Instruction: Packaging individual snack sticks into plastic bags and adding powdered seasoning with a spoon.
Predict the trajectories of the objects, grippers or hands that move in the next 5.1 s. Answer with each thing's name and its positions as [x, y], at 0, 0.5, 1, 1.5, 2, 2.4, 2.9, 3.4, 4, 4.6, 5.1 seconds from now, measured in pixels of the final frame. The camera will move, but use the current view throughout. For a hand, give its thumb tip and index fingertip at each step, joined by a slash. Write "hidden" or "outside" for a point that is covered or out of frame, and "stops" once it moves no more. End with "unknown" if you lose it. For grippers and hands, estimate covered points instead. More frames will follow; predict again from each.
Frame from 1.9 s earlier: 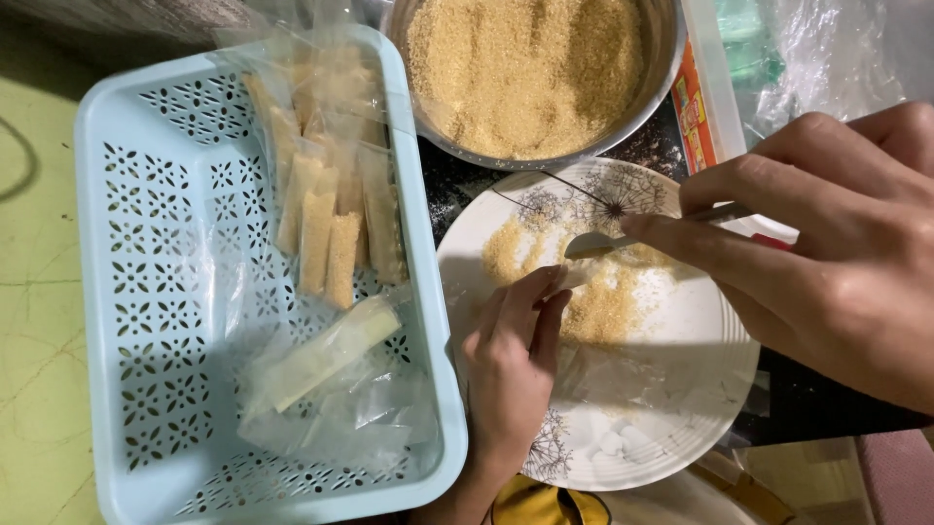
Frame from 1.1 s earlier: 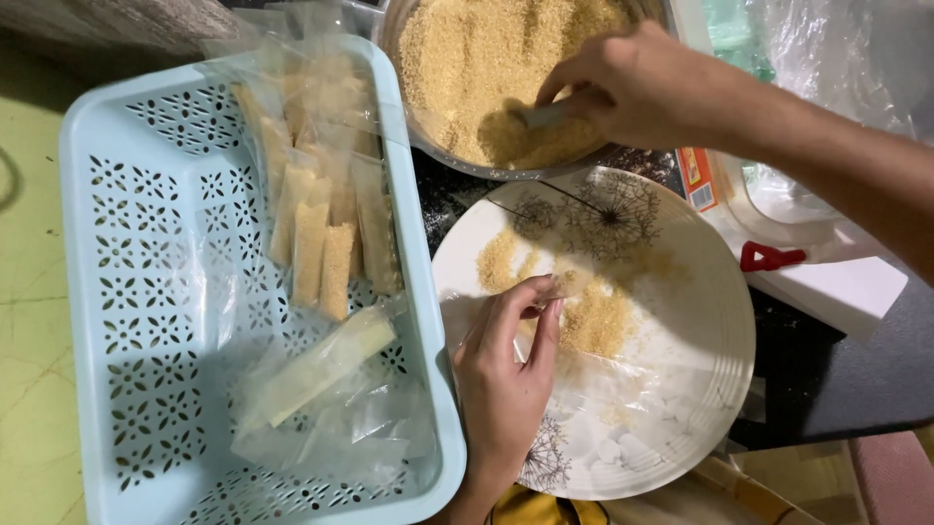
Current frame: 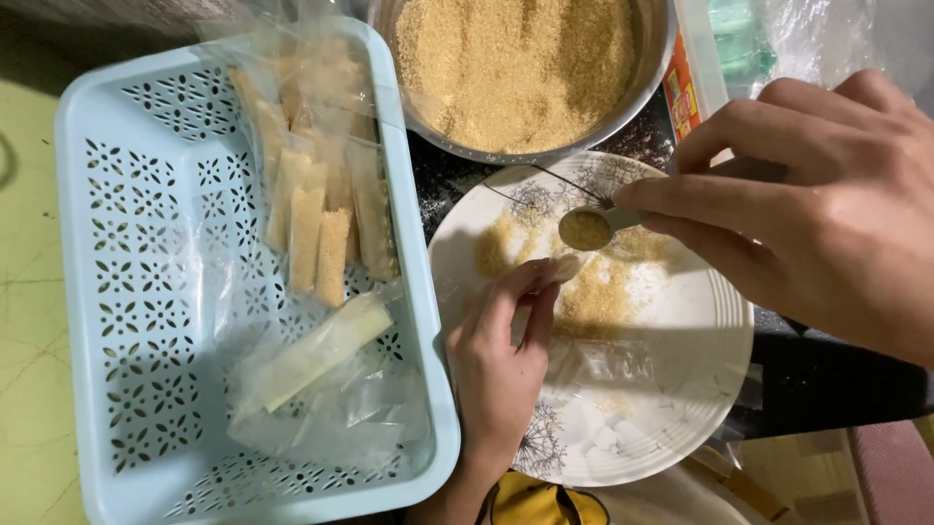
gray measuring spoon: [630, 216] [626, 226] [575, 287] [558, 91] [537, 94] [624, 151] [635, 225] [630, 232] [588, 292] [586, 278] [600, 245]
narrow clear plastic bag with tan granules: [555, 274] [561, 272] [560, 279] [554, 275] [534, 286] [561, 271] [559, 284] [562, 277] [559, 277] [556, 273] [561, 299]
left hand: [559, 293]/[548, 262] [554, 293]/[539, 267] [556, 304]/[521, 251] [559, 294]/[538, 274] [559, 296]/[540, 275] [552, 291]/[543, 280] [558, 298]/[546, 291] [559, 298]/[542, 285] stops
right hand: [636, 221]/[626, 187] [676, 203]/[632, 206] [603, 287]/[592, 268] [572, 88]/[561, 65] [559, 93]/[548, 92] [642, 176]/[606, 143] [667, 224]/[643, 193] [670, 218]/[639, 217] [594, 284]/[581, 279] [597, 301]/[560, 278] [601, 283]/[572, 255]

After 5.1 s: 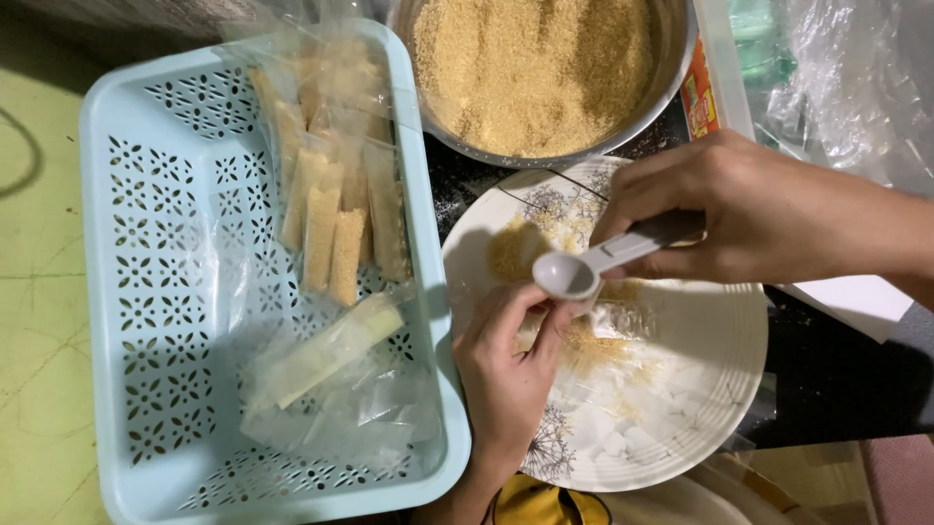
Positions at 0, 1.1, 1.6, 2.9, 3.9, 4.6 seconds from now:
gray measuring spoon: [620, 251] [579, 84] [679, 200] [673, 246] [581, 89] [641, 139]
narrow clear plastic bag with tan granules: [578, 303] [566, 299] [588, 296] [588, 292] [589, 283] [585, 285]
left hand: [571, 306]/[553, 288] [577, 307]/[568, 289] stops
right hand: [620, 289]/[591, 260] [604, 76]/[585, 66] [692, 222]/[646, 191] [711, 242]/[666, 209] [589, 86]/[580, 72] [648, 154]/[626, 126]

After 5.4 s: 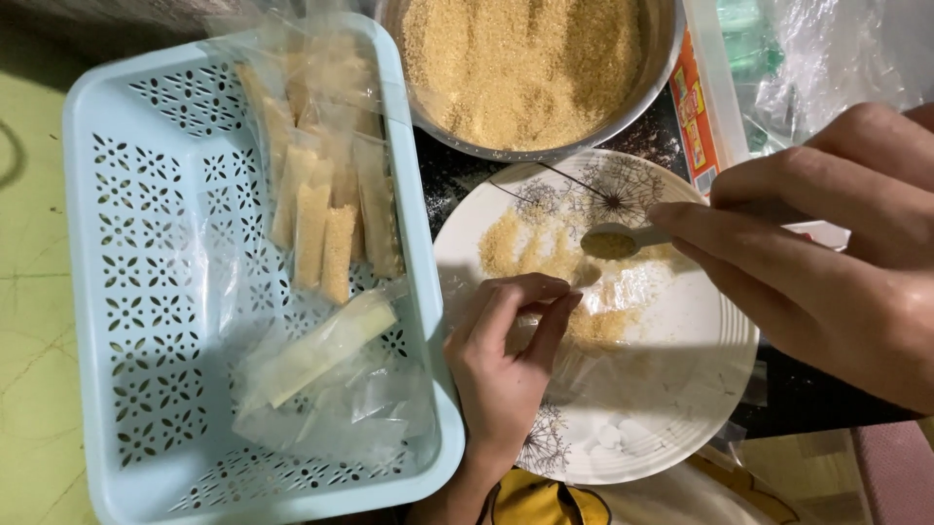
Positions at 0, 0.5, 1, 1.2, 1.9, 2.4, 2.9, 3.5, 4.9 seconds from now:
gray measuring spoon: [654, 233] [645, 251] [574, 72] [541, 106] [653, 173] [649, 229] [646, 192] [541, 104] [655, 210]
right hand: [670, 239]/[671, 205] [714, 264]/[657, 232] [602, 54]/[572, 48] [546, 96]/[536, 97] [658, 195]/[628, 164] [662, 234]/[662, 210] [715, 199]/[670, 182] [553, 90]/[541, 93] [729, 197]/[682, 191]

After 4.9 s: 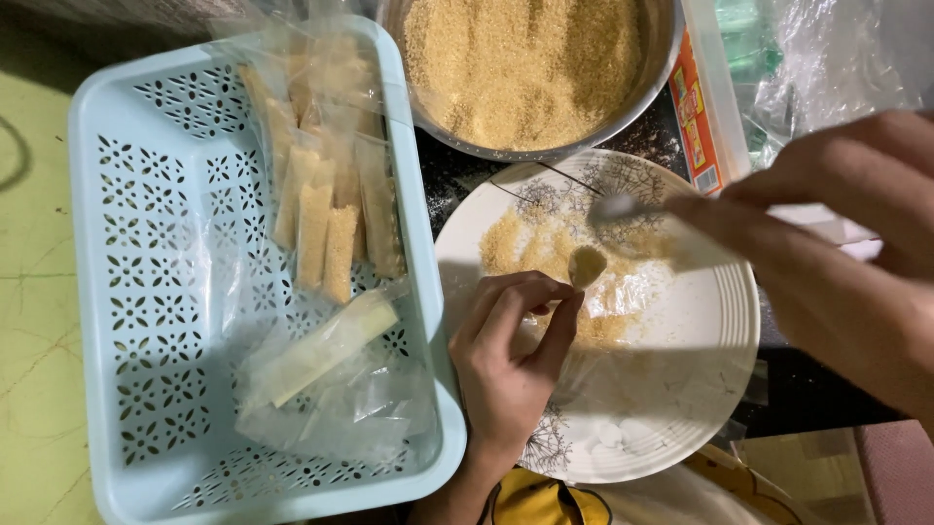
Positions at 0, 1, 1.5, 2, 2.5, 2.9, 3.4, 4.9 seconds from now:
gray measuring spoon: [657, 207] [601, 263] [601, 263] [601, 263] [601, 263] [601, 263] [601, 263] [580, 193]
narrow clear plastic bag with tan granules: [581, 276] [558, 266] [574, 264] [567, 247] [532, 197] [576, 213] [572, 348] [581, 355]
left hand: [575, 298]/[560, 295] [550, 292]/[534, 253] [568, 287]/[552, 265] [572, 308]/[523, 245] [575, 302]/[564, 291] [586, 298]/[565, 263] [499, 300]/[492, 236] [545, 283]/[547, 270]
right hand: [731, 194]/[683, 188] [581, 270]/[576, 258] [598, 263]/[593, 241] [575, 259]/[575, 244] [551, 253]/[557, 243] [589, 128]/[584, 143] [529, 313]/[493, 315] [601, 216]/[608, 211]

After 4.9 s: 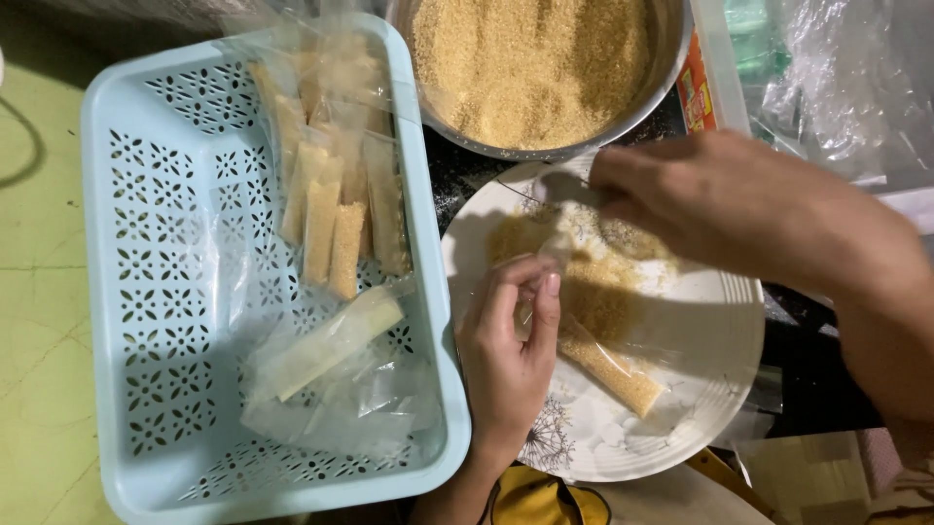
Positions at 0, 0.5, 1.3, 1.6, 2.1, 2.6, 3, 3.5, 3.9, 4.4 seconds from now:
gray measuring spoon: [587, 193] [590, 77] [621, 115] [650, 188] [642, 201] [637, 216] [632, 221] [607, 254] stops
narrow clear plastic bag with tan granules: [587, 354] [585, 352] [586, 349] [588, 352] [591, 353] [589, 356] [587, 355] [587, 329] [630, 220] [588, 293]
left hand: [551, 281]/[554, 269] [528, 282]/[537, 271] [551, 284]/[546, 274] [552, 285]/[546, 270] [561, 282]/[550, 267] [559, 286]/[549, 266] [541, 285]/[544, 273] [560, 320]/[520, 230] [585, 306]/[576, 272] [611, 322]/[573, 251]
right hand: [607, 216]/[614, 212] [615, 67]/[608, 70] [633, 119]/[621, 104] [660, 200]/[640, 169] [657, 192]/[654, 170] [659, 203]/[660, 195] [635, 218]/[633, 203] [567, 277]/[556, 278] [663, 235]/[632, 166] [614, 293]/[594, 290]

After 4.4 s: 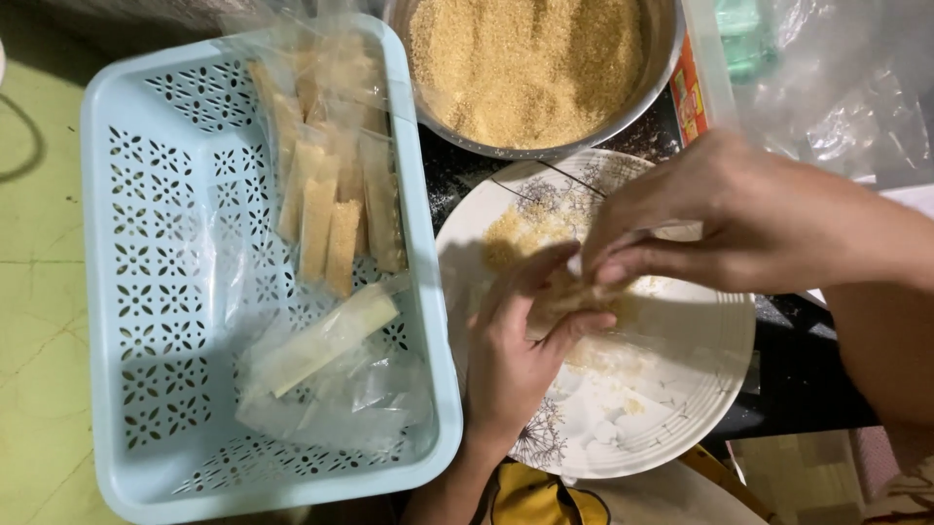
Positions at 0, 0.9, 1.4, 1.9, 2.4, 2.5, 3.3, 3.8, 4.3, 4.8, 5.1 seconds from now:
narrow clear plastic bag with tan granules: [581, 292] [635, 319] [388, 229] [318, 222] [360, 225] stops
empty narrow clear plastic bag: hidden hidden hidden hidden hidden hidden [546, 277] [474, 305] [541, 303] [520, 298] [486, 331]
left hand: [603, 320]/[567, 251] [583, 328]/[564, 298] [419, 356]/[308, 290] [418, 345]/[314, 282] [534, 343]/[485, 268] [556, 332]/[538, 256] [526, 291]/[506, 289] [528, 300]/[563, 280] [582, 319]/[623, 334] [547, 304]/[549, 262] [605, 388]/[614, 331]
right hand: [605, 290]/[586, 288] [637, 287]/[618, 305] [432, 155]/[375, 179] [350, 171]/[338, 178] [530, 256]/[525, 253] [558, 293]/[573, 282] [594, 270]/[599, 271] [602, 381]/[646, 357] [555, 314]/[548, 301] [590, 237]/[550, 225] [537, 296]/[478, 337]

